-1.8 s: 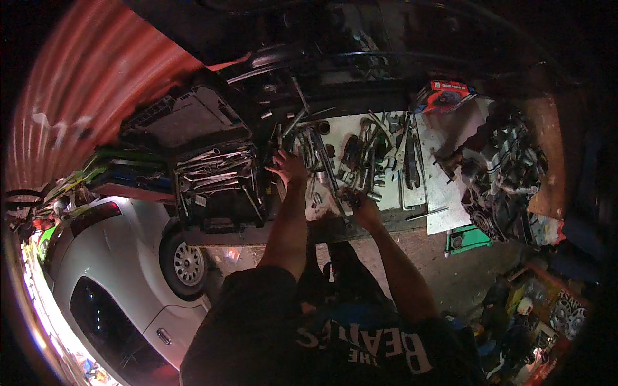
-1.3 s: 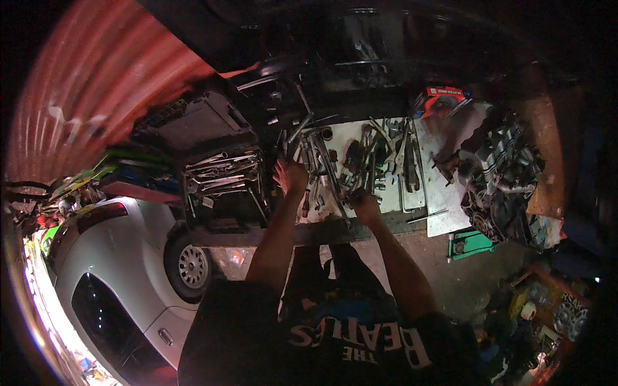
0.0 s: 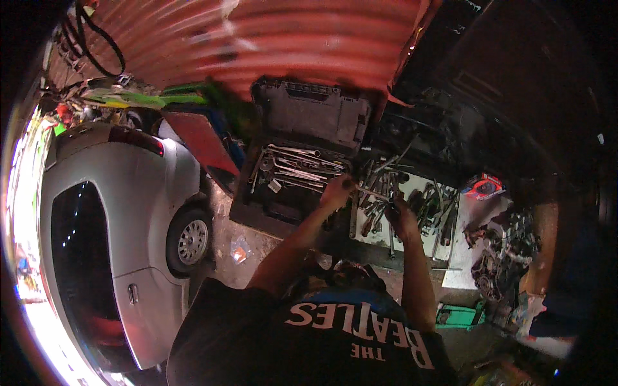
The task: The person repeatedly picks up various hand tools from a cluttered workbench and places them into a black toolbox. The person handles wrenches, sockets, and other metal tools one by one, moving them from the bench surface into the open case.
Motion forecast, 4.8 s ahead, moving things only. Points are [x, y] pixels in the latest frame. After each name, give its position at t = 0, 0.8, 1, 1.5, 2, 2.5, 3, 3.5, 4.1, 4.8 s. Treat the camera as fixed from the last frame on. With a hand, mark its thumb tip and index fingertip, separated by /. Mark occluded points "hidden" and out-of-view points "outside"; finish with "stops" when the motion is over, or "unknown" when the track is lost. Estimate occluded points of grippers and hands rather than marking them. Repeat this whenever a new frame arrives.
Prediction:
dark cleaning rag: [394, 207] [330, 190] [317, 196] [317, 199] [347, 194] [360, 209] [372, 224] [384, 239] [399, 262] [408, 222]
steel socket extension bar: [372, 193] [320, 180] [310, 186] [312, 185] hidden hidden hidden hidden hidden hidden
left hand: [354, 185]/[351, 181] [317, 176]/[317, 176] [311, 182]/[310, 180] [309, 184]/[305, 179] [293, 192]/[290, 190] [281, 197]/[280, 195] [283, 197]/[282, 196] [303, 204]/[299, 204] [357, 198]/[358, 193] [363, 186]/[360, 185]
right hand: [390, 205]/[389, 199] [322, 190]/[324, 184] [313, 194]/[314, 189] [313, 195]/[318, 192] [346, 195]/[349, 198] [342, 191]/[348, 191] [345, 201]/[348, 203] [383, 236]/[385, 238] [399, 259]/[400, 261] [407, 225]/[409, 220]

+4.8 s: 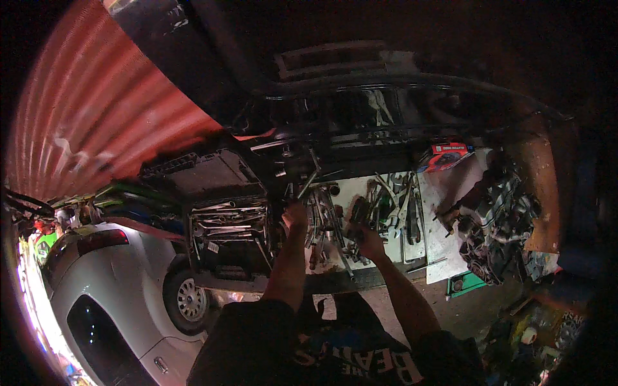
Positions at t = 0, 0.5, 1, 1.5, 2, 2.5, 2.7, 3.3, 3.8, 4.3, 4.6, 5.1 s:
dark cleaning rag: [356, 233] [344, 225] [336, 209] [339, 208] [343, 213] [345, 216] [344, 218] [335, 220] [314, 223] [292, 223] [274, 217] [261, 224]
short metal socket tool: [293, 205] [322, 228] [324, 210] [330, 213] [333, 220] [332, 223] [331, 223] [315, 209] [303, 215] [279, 218] [256, 219] [247, 222]
left hand: [299, 208]/[296, 206] [305, 214]/[302, 210] [327, 217]/[326, 209] [330, 220]/[330, 216] [333, 226]/[331, 221] [332, 226]/[331, 221] [331, 226]/[327, 218] [312, 217]/[306, 201] [302, 219]/[302, 214] [278, 222]/[276, 215] [256, 226]/[255, 217] [246, 225]/[247, 218]
right hand: [356, 237]/[357, 229] [340, 225]/[341, 217] [332, 208]/[332, 205] [333, 210]/[331, 208] [337, 215]/[336, 213] [335, 223]/[338, 216] [335, 221]/[338, 215] [336, 229]/[330, 216] [311, 222]/[308, 217] [287, 223]/[290, 214] [266, 218]/[268, 210] [254, 226]/[256, 221]

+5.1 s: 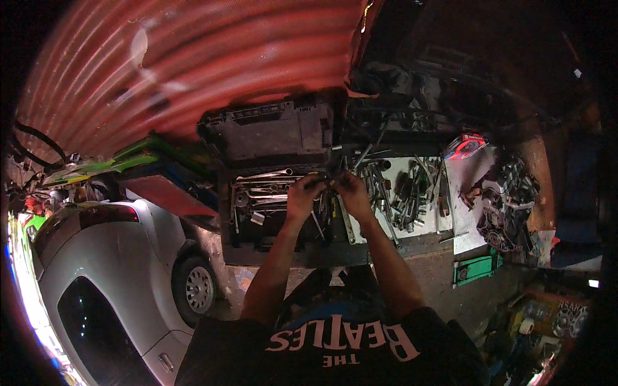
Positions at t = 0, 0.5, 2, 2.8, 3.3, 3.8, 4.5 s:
dark cleaning rag: [340, 181] [337, 184] [327, 181] [322, 180] [306, 198] [307, 202] [318, 205]
short metal socket tool: [323, 180] [321, 183] [310, 179] [305, 178] [295, 188] hidden hidden
left hand: [321, 184]/[320, 178] [320, 186]/[315, 181] [311, 185]/[302, 171] [305, 188]/[297, 169] [296, 183]/[291, 175] [249, 225]/[245, 224] [247, 229]/[244, 230]
right hand: [333, 183]/[334, 179] [331, 181]/[332, 177] [320, 180]/[319, 177] [313, 179]/[315, 173] [299, 196]/[300, 196] [302, 206]/[302, 200] [313, 209]/[312, 204]

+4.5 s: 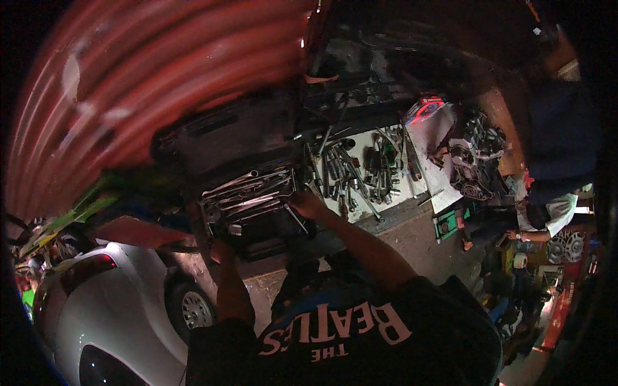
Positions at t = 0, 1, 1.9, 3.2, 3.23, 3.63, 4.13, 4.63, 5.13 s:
dark cleaning rag: [294, 200] [356, 201] [375, 197] [349, 199] [349, 199] [359, 194] [369, 189] [365, 193] [358, 199]
left hand: [226, 241]/[223, 243] [302, 190]/[298, 184] [331, 195]/[327, 181] [342, 185]/[335, 183] [341, 186]/[334, 184] [322, 194]/[315, 188] [320, 203]/[305, 197] [315, 201]/[304, 198] [319, 207]/[312, 202]
right hand: [290, 205]/[287, 200] [350, 204]/[349, 201] [373, 200]/[371, 198] [347, 200]/[347, 197] [346, 203]/[345, 200] [353, 193]/[352, 190] [362, 188]/[365, 182] [362, 193]/[363, 191] [356, 202]/[356, 199]

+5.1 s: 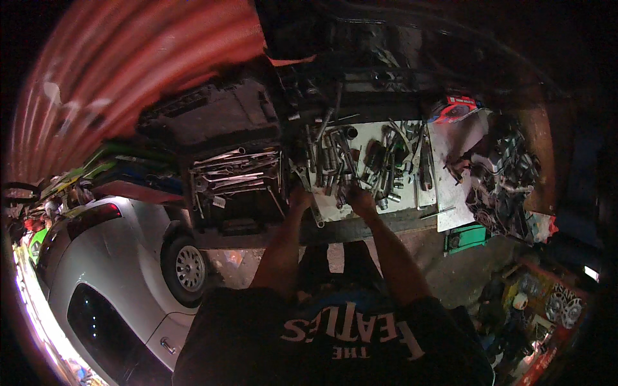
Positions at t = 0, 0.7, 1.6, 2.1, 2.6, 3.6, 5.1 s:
dark cleaning rag: [353, 193] [356, 194] [354, 192] [360, 182] [351, 172] [351, 180] [374, 167]
long steel socket bar: hidden hidden [321, 128] [328, 148] [333, 172] [330, 188] [348, 163]
left hand: [310, 193]/[305, 186] [319, 163]/[316, 160] [318, 138]/[314, 130] [328, 154]/[325, 144] [339, 185]/[338, 171] [324, 197]/[326, 178] [342, 167]/[335, 157]
right hand: [349, 195]/[351, 191] [349, 196]/[349, 183] [349, 194]/[345, 192] [349, 180]/[352, 176] [339, 170]/[343, 166] [347, 180]/[348, 177] [364, 166]/[371, 156]

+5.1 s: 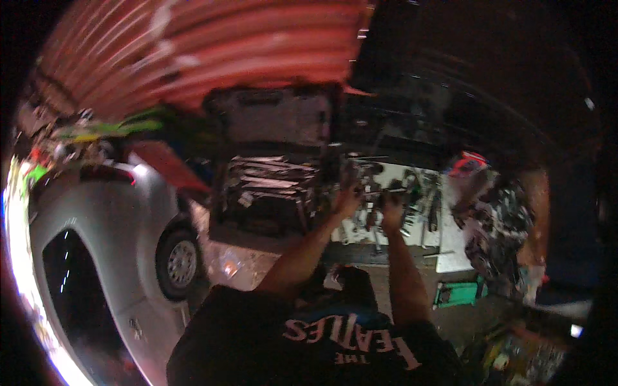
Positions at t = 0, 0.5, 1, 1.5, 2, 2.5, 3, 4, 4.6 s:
dark cleaning rag: [388, 201] [369, 205] [320, 209] [332, 210] [311, 220] [301, 202] [315, 211] [395, 222] [399, 217]
long steel socket bar: [367, 194] [343, 205] [273, 209] hidden hidden hidden hidden hidden hidden
left hand: [361, 196]/[356, 187] [326, 201]/[321, 200] [263, 203]/[260, 204] [263, 201]/[259, 205] [258, 205]/[253, 203] [260, 207]/[258, 200] [299, 202]/[297, 197] [375, 220]/[370, 217] [372, 204]/[369, 201]
right hand: [380, 198]/[387, 192] [363, 204]/[361, 200] [310, 209]/[313, 203] [324, 213]/[326, 206] [302, 211]/[305, 210] [293, 204]/[296, 202] [308, 207]/[315, 198] [390, 221]/[390, 224] [397, 217]/[395, 215]

